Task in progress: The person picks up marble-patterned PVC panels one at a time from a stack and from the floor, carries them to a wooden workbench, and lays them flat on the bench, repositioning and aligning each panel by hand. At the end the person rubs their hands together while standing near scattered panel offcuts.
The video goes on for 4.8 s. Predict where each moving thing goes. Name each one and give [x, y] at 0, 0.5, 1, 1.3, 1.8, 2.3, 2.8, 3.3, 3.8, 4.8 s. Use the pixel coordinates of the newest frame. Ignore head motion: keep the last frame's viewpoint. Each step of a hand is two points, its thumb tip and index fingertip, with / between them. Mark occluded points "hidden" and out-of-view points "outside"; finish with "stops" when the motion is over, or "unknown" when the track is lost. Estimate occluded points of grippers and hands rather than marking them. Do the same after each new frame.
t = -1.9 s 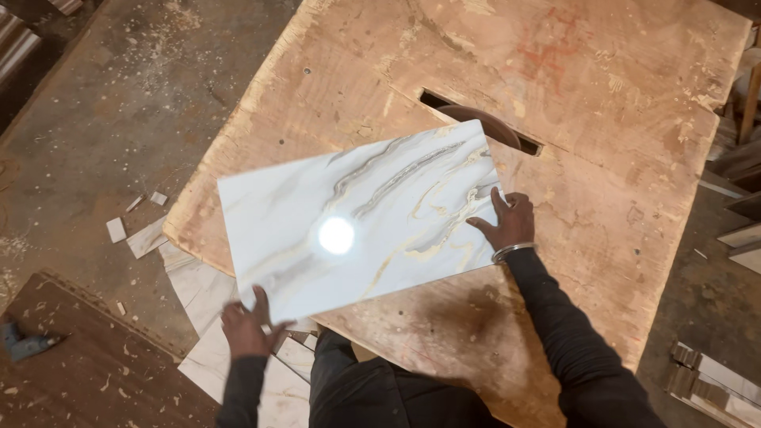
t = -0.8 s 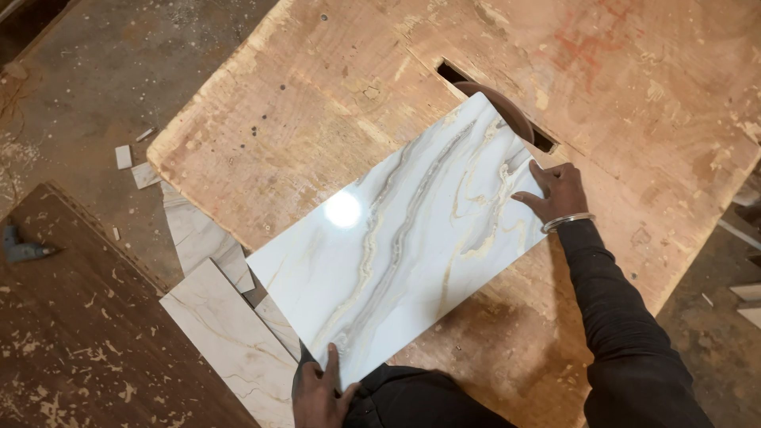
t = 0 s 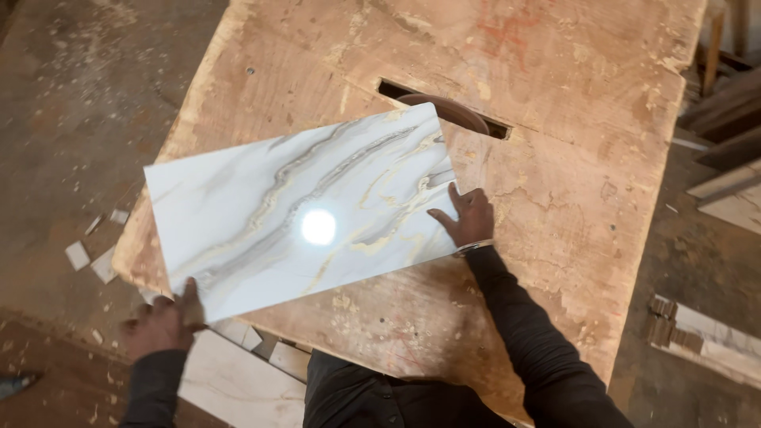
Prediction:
white marble-patterned panel: [303, 212] [285, 147] [292, 142] [308, 166] [446, 246] [479, 259] [478, 250] [446, 263] [385, 261] [434, 271]
left hand: [205, 327]/[192, 281] [141, 198]/[146, 155] [165, 182]/[156, 127] [194, 228]/[170, 174] [322, 275]/[321, 223] [351, 252]/[372, 195] [345, 233]/[371, 180] [320, 210]/[360, 166] [306, 156]/[354, 131] [318, 205]/[364, 163]
right hand: [429, 215]/[452, 187] [397, 213]/[429, 194] [397, 212]/[429, 195] [420, 223]/[450, 202] [521, 337]/[552, 331] [531, 350]/[570, 355] [519, 356]/[559, 357] [448, 398]/[483, 403] [337, 389]/[370, 399] [441, 390]/[480, 402]

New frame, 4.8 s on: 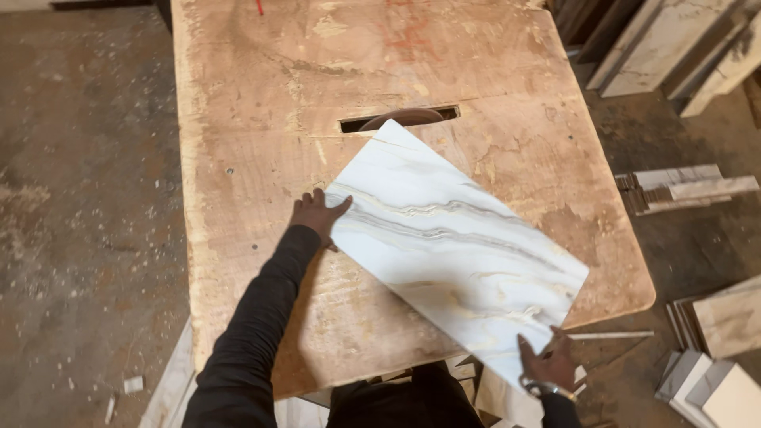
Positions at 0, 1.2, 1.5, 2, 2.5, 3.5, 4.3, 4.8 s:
white marble-patterned panel: [458, 250] [499, 178] [490, 203] [457, 244] [413, 266] [441, 251] [489, 176] [471, 201]
left hand: [334, 252]/[352, 197] [426, 258]/[402, 208] [396, 265]/[383, 209] [332, 257]/[346, 199] [296, 214]/[324, 170] [322, 246]/[335, 190] [423, 256]/[389, 214] [409, 297]/[375, 262]
right hand: [519, 340]/[552, 330] [585, 200]/[607, 183] [579, 251]/[603, 236] [525, 339]/[555, 333] [446, 393]/[478, 388] [511, 347]/[531, 347] [579, 183]/[601, 176] [559, 199]/[585, 200]

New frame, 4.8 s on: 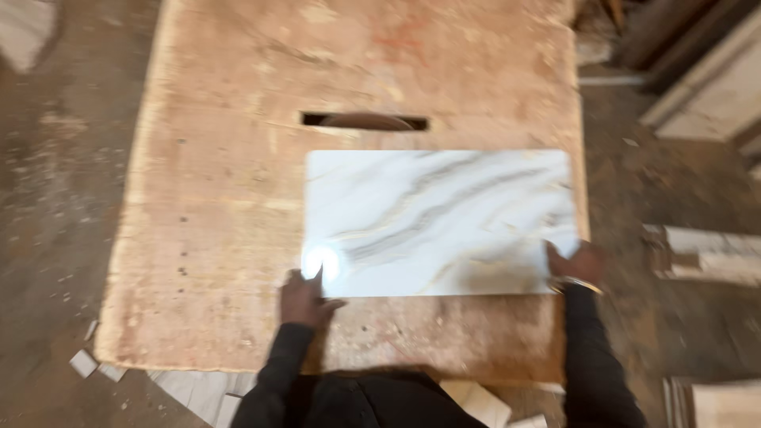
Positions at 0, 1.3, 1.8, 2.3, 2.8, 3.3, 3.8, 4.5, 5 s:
white marble-patterned panel: [440, 222] [161, 335] [22, 380] outside outside outside outside outside hidden
left hand: [344, 305]/[320, 261] [120, 414]/outside outside outside outside outside outside outside outside
right hand: [543, 242]/[574, 249] [316, 236]/[340, 227] [210, 219]/[237, 215] [1, 208]/[37, 201] outside outside outside outside outside

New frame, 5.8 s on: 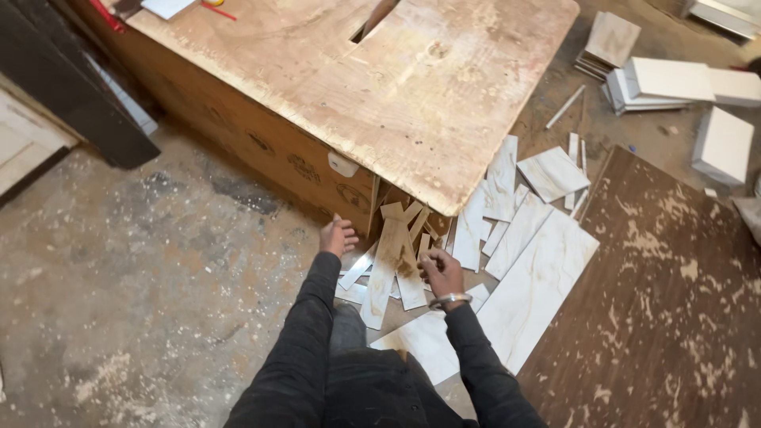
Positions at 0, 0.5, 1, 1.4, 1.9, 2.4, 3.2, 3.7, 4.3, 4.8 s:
left hand: [339, 207]/[353, 216] [328, 162]/[324, 168] [327, 168]/[332, 167] [332, 182]/[327, 176] [491, 153]/[489, 148] [584, 122]/[579, 124] [628, 7]/[610, 6] outside outside outside
right hand: [424, 259]/[422, 259] [388, 215]/[386, 214] [346, 179]/[346, 179] [376, 185]/[373, 186] [493, 165]/[490, 157] [587, 117]/[589, 113] [624, 3]/[606, 9] outside outside outside

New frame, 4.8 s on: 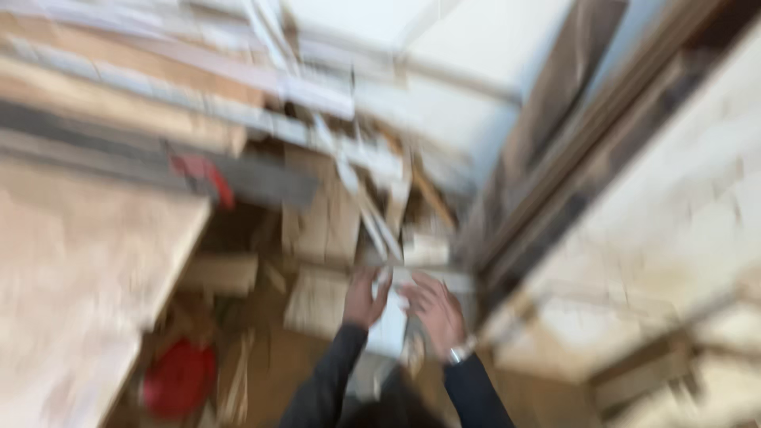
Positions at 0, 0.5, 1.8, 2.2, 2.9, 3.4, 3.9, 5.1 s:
bundle of long marble-faced wooden strips: [345, 166] [345, 166] [280, 114] [343, 92] outside [418, 5] [392, 9] [306, 85]
left hand: [386, 269]/[383, 260] [330, 108]/[316, 106] [295, 70]/[280, 69] [354, 54]/[325, 44] outside outside [441, 138]/[390, 129] [326, 78]/[329, 87]
right hand: [448, 281]/[418, 271] [462, 158]/[454, 163] [376, 158]/[380, 147] [395, 117]/[398, 106] [408, 20]/[406, 18] [397, 42]/[396, 35] [392, 35]/[384, 41] [447, 171]/[425, 167]

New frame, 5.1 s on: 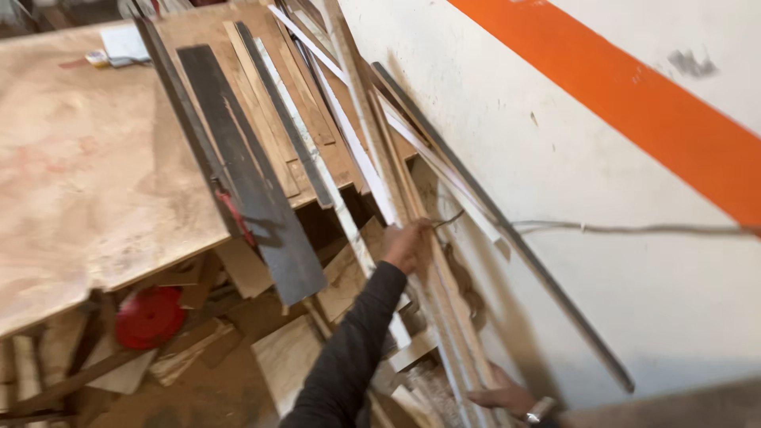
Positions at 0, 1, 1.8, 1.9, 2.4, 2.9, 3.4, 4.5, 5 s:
bundle of long marble-faced wooden strips: [398, 214] [345, 98] [368, 105] [374, 112] [385, 117] stops
long white marble-patterned strip: [327, 190] [311, 162] [355, 181] [356, 188] [370, 233] [378, 231] [371, 212] [364, 192] [365, 201]
long white marble-patterned strip: [389, 163] [389, 163] [389, 163] [389, 163] [389, 163] [406, 181] [391, 186] [387, 164] [389, 174]
long dark grey bar: [505, 226] [505, 226] [505, 226] [505, 226] [505, 226] [505, 226] [505, 226] [505, 226] [435, 173]
left hand: [424, 218]/[423, 226] [336, 166]/[308, 159] [399, 142]/[379, 126] [392, 150]/[374, 135] [395, 245]/[368, 234] [383, 227]/[381, 233] [395, 237]/[403, 249] [407, 229]/[411, 243] [413, 250]/[413, 262]
right hand: [473, 398]/[464, 364] [381, 158]/[398, 135] [406, 219]/[440, 190] [422, 229]/[454, 202] [433, 268]/[437, 270] [425, 242]/[436, 238] [436, 241]/[427, 245] [543, 290]/[529, 293] [502, 249]/[502, 249]

